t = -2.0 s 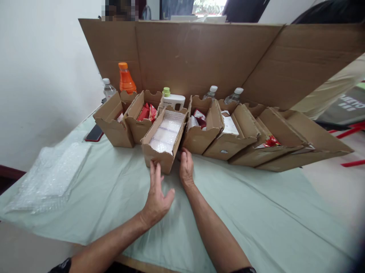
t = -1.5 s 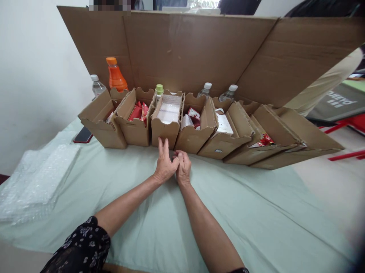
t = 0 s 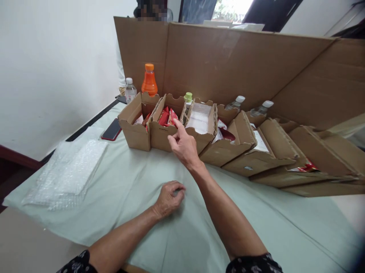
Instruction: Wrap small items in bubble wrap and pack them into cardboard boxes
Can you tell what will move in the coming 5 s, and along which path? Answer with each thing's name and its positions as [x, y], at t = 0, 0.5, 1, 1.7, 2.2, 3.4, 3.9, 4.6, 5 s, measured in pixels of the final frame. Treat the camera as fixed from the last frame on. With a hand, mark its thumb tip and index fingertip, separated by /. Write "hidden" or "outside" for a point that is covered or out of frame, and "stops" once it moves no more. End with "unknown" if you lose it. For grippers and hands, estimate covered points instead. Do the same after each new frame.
cardboard box with red snack packets: [166, 123] [167, 135] [203, 187] [218, 182] [215, 170] [214, 174] stops
bubble wrap sheet: [82, 167] [82, 167] [82, 167] [82, 167] [82, 167] [82, 167] [78, 166] [74, 172] [72, 176]
left hand: [182, 192]/[187, 193] [149, 164]/[150, 164] [147, 163]/[148, 159] [171, 186]/[174, 178] [171, 181]/[173, 169] [87, 181]/[92, 174] [91, 178]/[92, 171] [74, 172]/[71, 175] [70, 169]/[67, 173]
right hand: [170, 137]/[170, 122] [178, 150]/[175, 156] [249, 210]/[242, 203] [229, 216]/[225, 210] [223, 199]/[221, 196] [221, 200]/[227, 195] stops

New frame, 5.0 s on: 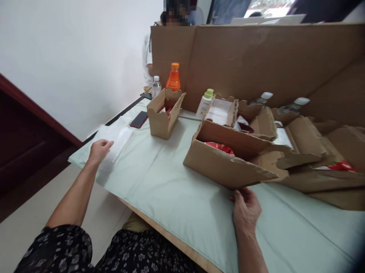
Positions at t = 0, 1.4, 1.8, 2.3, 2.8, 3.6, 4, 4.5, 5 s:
bubble wrap sheet: [112, 148] [190, 214] [192, 215] [185, 213] [195, 220] [193, 216] [195, 221] [194, 221] [193, 218]
left hand: [112, 142]/[109, 146] [186, 216]/[189, 212] [169, 196]/[172, 191] [162, 189]/[164, 192] [181, 188]/[187, 181] [180, 206]/[185, 193] [172, 238]/[183, 213] [174, 231]/[184, 213] [172, 232]/[182, 210]
right hand: [234, 189]/[238, 187] [212, 217]/[213, 215] [230, 243]/[227, 244] [214, 215]/[212, 214] [223, 241]/[219, 237] [214, 222]/[213, 208] [197, 252]/[201, 231] [195, 265]/[194, 236] [209, 254]/[199, 237]

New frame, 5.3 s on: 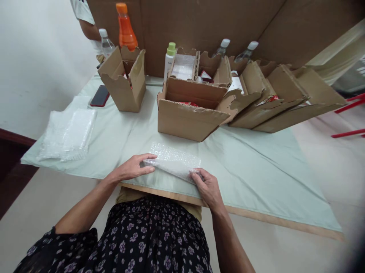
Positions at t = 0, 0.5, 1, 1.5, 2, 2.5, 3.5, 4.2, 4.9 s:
bubble wrap sheet: [173, 165] [174, 163] [175, 164] [175, 161] [176, 160] [175, 159] [177, 160] [171, 158] [167, 157]
left hand: [153, 168]/[158, 160] [153, 156]/[153, 159] [154, 156]/[155, 157] [153, 154]/[153, 156] [154, 153]/[152, 156] [154, 150]/[151, 155] [153, 151]/[151, 155] [156, 153]/[158, 148] [180, 168]/[184, 159]
right hand: [192, 172]/[189, 175] [193, 173]/[193, 172] [193, 171]/[195, 165] [195, 161]/[195, 162] [198, 159]/[197, 162] [198, 158]/[198, 163] [201, 158]/[200, 158] [185, 164]/[183, 159] [186, 164]/[184, 157]

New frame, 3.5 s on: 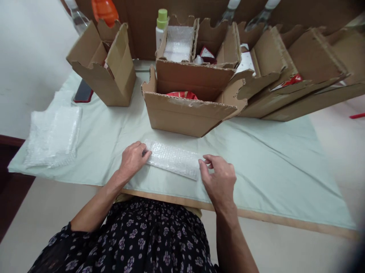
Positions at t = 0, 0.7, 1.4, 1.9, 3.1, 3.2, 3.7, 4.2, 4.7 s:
bubble wrap sheet: [173, 160] [166, 158] [162, 157] [167, 159] [167, 157] [167, 157] [167, 163] [157, 166] [154, 163]
left hand: [147, 151]/[144, 155] [148, 155]/[150, 149] [177, 169]/[181, 158] [159, 163]/[159, 148] [148, 154]/[147, 145] [147, 154]/[145, 144] [146, 154]/[148, 153] [137, 147]/[139, 137] [135, 144]/[138, 133]
right hand: [199, 159]/[198, 157] [182, 164]/[180, 158] [183, 164]/[180, 156] [182, 164]/[180, 157] [186, 157]/[187, 152] [186, 156]/[187, 153] [185, 160]/[185, 161] [172, 168]/[170, 162] [166, 167]/[164, 161]

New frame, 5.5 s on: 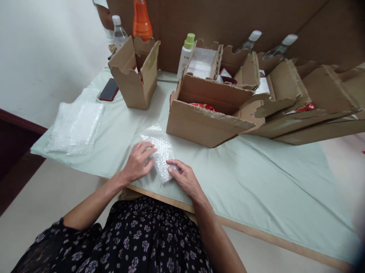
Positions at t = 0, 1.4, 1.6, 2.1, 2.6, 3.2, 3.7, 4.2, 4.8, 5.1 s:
left hand: [150, 156]/[158, 149] [155, 174]/[157, 169] [152, 172]/[154, 172] [150, 166]/[151, 167] [149, 166]/[152, 160] [151, 178]/[156, 170] [150, 170]/[152, 168] [150, 157]/[151, 160] [147, 155]/[148, 150] [147, 154]/[148, 150]
right hand: [168, 168]/[165, 163] [167, 171]/[159, 169] [164, 170]/[159, 171] [167, 164]/[167, 170] [168, 174]/[164, 167] [163, 176]/[158, 170] [163, 166]/[159, 164] [167, 160]/[166, 152] [167, 156]/[165, 150] [166, 164]/[162, 156]

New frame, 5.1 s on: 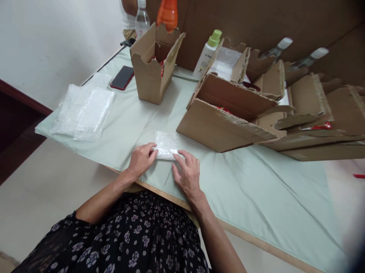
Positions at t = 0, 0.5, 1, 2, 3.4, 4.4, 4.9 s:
bubble wrap sheet: [167, 147] [165, 149] [163, 150] [162, 150] [175, 169] [260, 155] [250, 119]
left hand: [155, 150]/[157, 146] [157, 160]/[158, 151] [154, 161]/[157, 155] [154, 158]/[152, 145] [172, 174]/[178, 158] [195, 133]/[206, 121] [199, 123]/[212, 124]
right hand: [174, 162]/[171, 154] [173, 162]/[167, 158] [170, 161]/[165, 157] [167, 157]/[164, 154] [181, 163]/[181, 161] [271, 160]/[271, 153] [253, 118]/[259, 123]

